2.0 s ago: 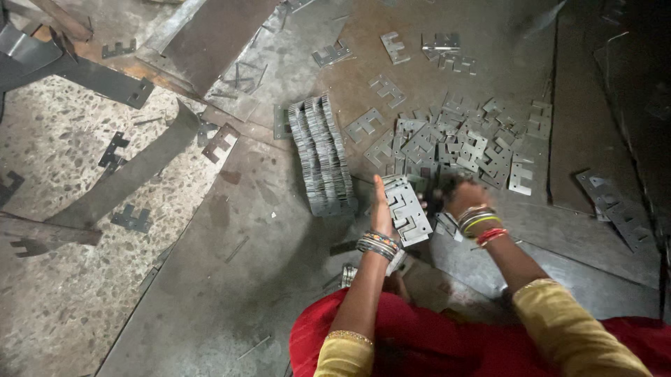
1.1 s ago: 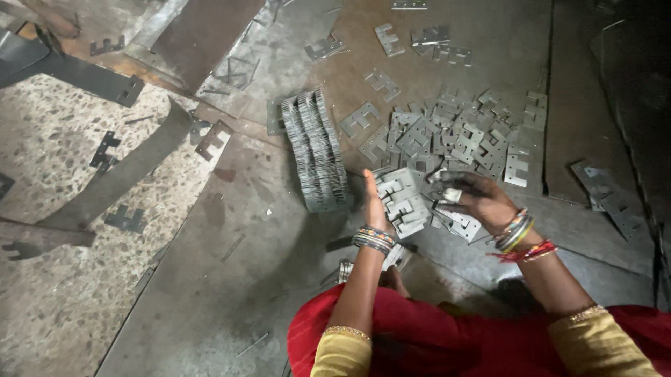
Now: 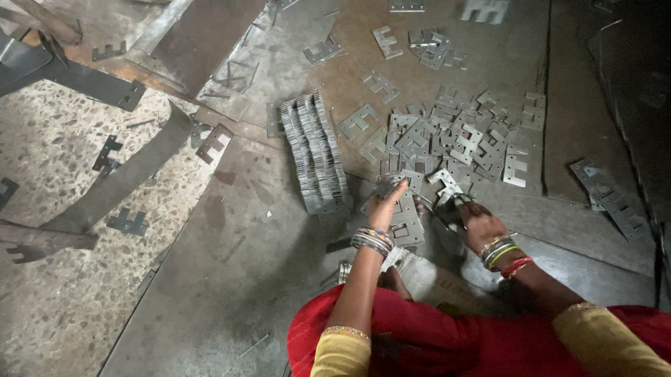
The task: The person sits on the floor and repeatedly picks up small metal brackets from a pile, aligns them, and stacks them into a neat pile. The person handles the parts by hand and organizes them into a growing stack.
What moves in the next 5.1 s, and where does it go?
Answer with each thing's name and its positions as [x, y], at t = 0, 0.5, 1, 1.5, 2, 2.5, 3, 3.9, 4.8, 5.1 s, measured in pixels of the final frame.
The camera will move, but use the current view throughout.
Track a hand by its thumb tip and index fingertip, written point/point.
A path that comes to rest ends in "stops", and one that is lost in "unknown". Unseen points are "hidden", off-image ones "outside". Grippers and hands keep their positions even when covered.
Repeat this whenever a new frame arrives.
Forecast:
bundle of E-shaped metal plates: [402, 209] [398, 210] [401, 209] [401, 208] [396, 203] [391, 203] [393, 199] stops
left hand: [404, 181]/[379, 189] [405, 188]/[402, 186] [402, 184]/[394, 184] [407, 188]/[399, 184] [372, 173]/[399, 182] [354, 175]/[394, 181] [352, 173]/[387, 172] [383, 161]/[399, 171] [395, 176]/[379, 170] [399, 179]/[389, 173]
right hand: [467, 228]/[471, 214] [472, 191]/[474, 183] [470, 187]/[467, 179] [473, 188]/[470, 177] [477, 187]/[480, 179] [471, 187]/[465, 174] [452, 191]/[461, 177] [456, 153]/[468, 126] [484, 172]/[489, 156] [476, 173]/[476, 163]

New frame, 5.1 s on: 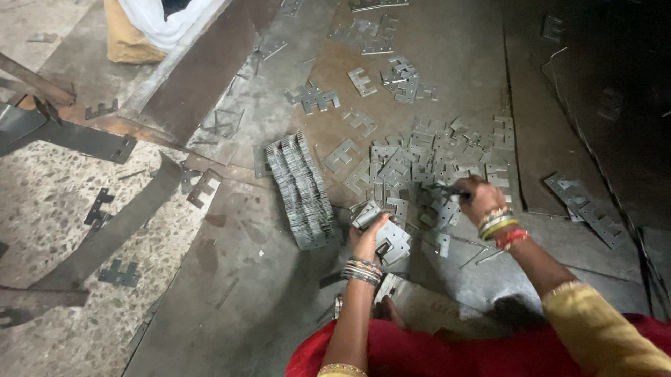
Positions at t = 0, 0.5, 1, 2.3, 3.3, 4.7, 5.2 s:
bundle of E-shaped metal plates: [385, 234] [386, 238] [382, 237] [383, 236] [384, 226] [387, 218] [388, 222]
E-shaped metal plate: hidden [436, 208] [435, 201] [404, 206] hidden hidden hidden
left hand: [385, 215]/[375, 209] [380, 214]/[379, 213] [383, 218]/[372, 215] [365, 208]/[369, 210] [371, 202]/[381, 202] [374, 194]/[381, 189] [375, 192]/[384, 195]
right hand: [459, 203]/[458, 193] [457, 227]/[432, 207] [449, 202]/[446, 190] [429, 206]/[426, 190] [395, 209]/[417, 191] [448, 215]/[462, 204] [436, 213]/[456, 202]

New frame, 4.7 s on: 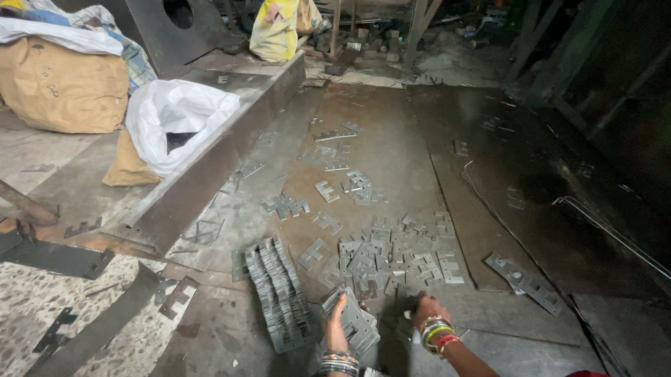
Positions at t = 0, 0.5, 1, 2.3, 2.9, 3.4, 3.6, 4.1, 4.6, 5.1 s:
bundle of E-shaped metal plates: [353, 322] [353, 325] [351, 323] [346, 334] [349, 341] [350, 339] [349, 342] [336, 339] stops
left hand: [338, 299]/[344, 292] [337, 297]/[347, 299] [337, 300]/[343, 301] [338, 312]/[340, 311] [335, 315]/[348, 320] [324, 313]/[347, 313] [330, 311]/[342, 309] [294, 319]/[330, 314] [307, 315]/[324, 314] [314, 313]/[325, 312]
right hand: [412, 312]/[422, 300] [400, 311]/[416, 298] [396, 316]/[406, 300] [406, 306]/[406, 291] [404, 317]/[412, 300] [390, 330]/[390, 308] [405, 359]/[397, 338] [409, 365]/[407, 337] [404, 338]/[405, 330] [371, 362]/[366, 352]

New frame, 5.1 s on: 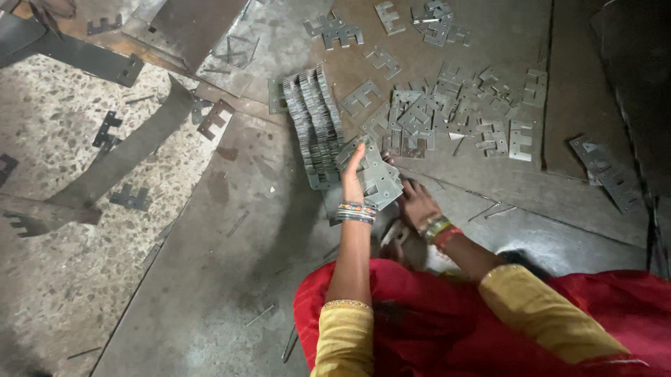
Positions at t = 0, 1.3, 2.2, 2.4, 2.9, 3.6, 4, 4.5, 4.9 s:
bundle of E-shaped metal plates: [374, 174] [440, 211] [428, 198] [431, 200] [427, 201] [397, 202] [330, 204] [332, 201] [327, 193]
left hand: [359, 144]/[370, 145] [437, 232]/[430, 191] [398, 163]/[407, 162] [400, 163]/[410, 167] [419, 215]/[407, 179] [374, 210]/[381, 183] [320, 218]/[307, 183] [322, 216]/[310, 189] [323, 208]/[300, 185]
right hand: [404, 201]/[400, 192] [443, 230]/[446, 194] [422, 221]/[440, 183] [426, 222]/[446, 181] [434, 223]/[438, 186] [402, 215]/[396, 181] [351, 207]/[331, 186] [358, 209]/[351, 181] [354, 204]/[352, 175]

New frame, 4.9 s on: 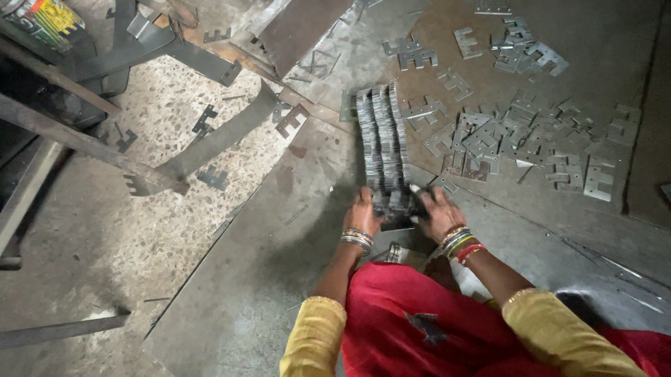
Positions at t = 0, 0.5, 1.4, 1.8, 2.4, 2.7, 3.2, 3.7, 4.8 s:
E-shaped metal plate: [442, 186] [442, 186] [453, 200] [487, 226] [559, 224] stops
left hand: [385, 219]/[368, 193] [398, 209]/[362, 169] [391, 210]/[385, 172] [391, 209]/[381, 172] [383, 211]/[377, 183] [380, 215]/[379, 194] [429, 148]/[421, 152] [473, 168]/[468, 168] [486, 171]/[480, 158]
right hand: [417, 220]/[421, 192] [404, 206]/[422, 166] [459, 217]/[468, 184] [504, 219]/[511, 207] [427, 211]/[432, 192] [421, 207]/[425, 193] [472, 182]/[465, 168] [503, 220]/[497, 190] [533, 183]/[535, 174]

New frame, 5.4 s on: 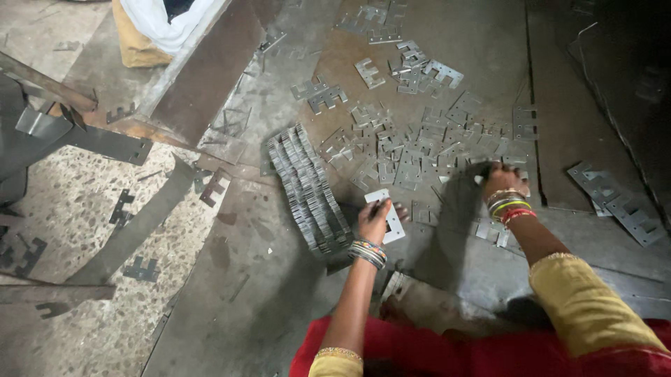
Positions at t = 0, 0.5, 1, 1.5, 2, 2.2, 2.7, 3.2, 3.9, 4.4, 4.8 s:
small bundle of E-shaped metal plates: [386, 215] [391, 217] [379, 218] [379, 217] [381, 219] [380, 220] [394, 222] [406, 229] [393, 227] [387, 221] [395, 227]
E-shaped metal plate: hidden hidden hidden hidden hidden hidden hidden hidden [436, 220] [423, 207] hidden
left hand: [389, 201]/[391, 199] [390, 202]/[389, 203] [383, 205]/[374, 199] [386, 204]/[376, 199] [385, 205]/[380, 202] [384, 203]/[379, 203] [392, 201]/[400, 206] [388, 200]/[399, 209] [375, 195]/[399, 207] [371, 194]/[389, 199] [380, 198]/[387, 199]
right hand: [483, 182]/[496, 168] [430, 189]/[433, 171] [394, 163]/[404, 128] [423, 203]/[411, 176] [427, 198]/[421, 177] [429, 192]/[424, 174] [452, 216]/[425, 209] [448, 216]/[434, 201] [447, 242]/[424, 221] [443, 218]/[437, 200] [476, 212]/[465, 194]

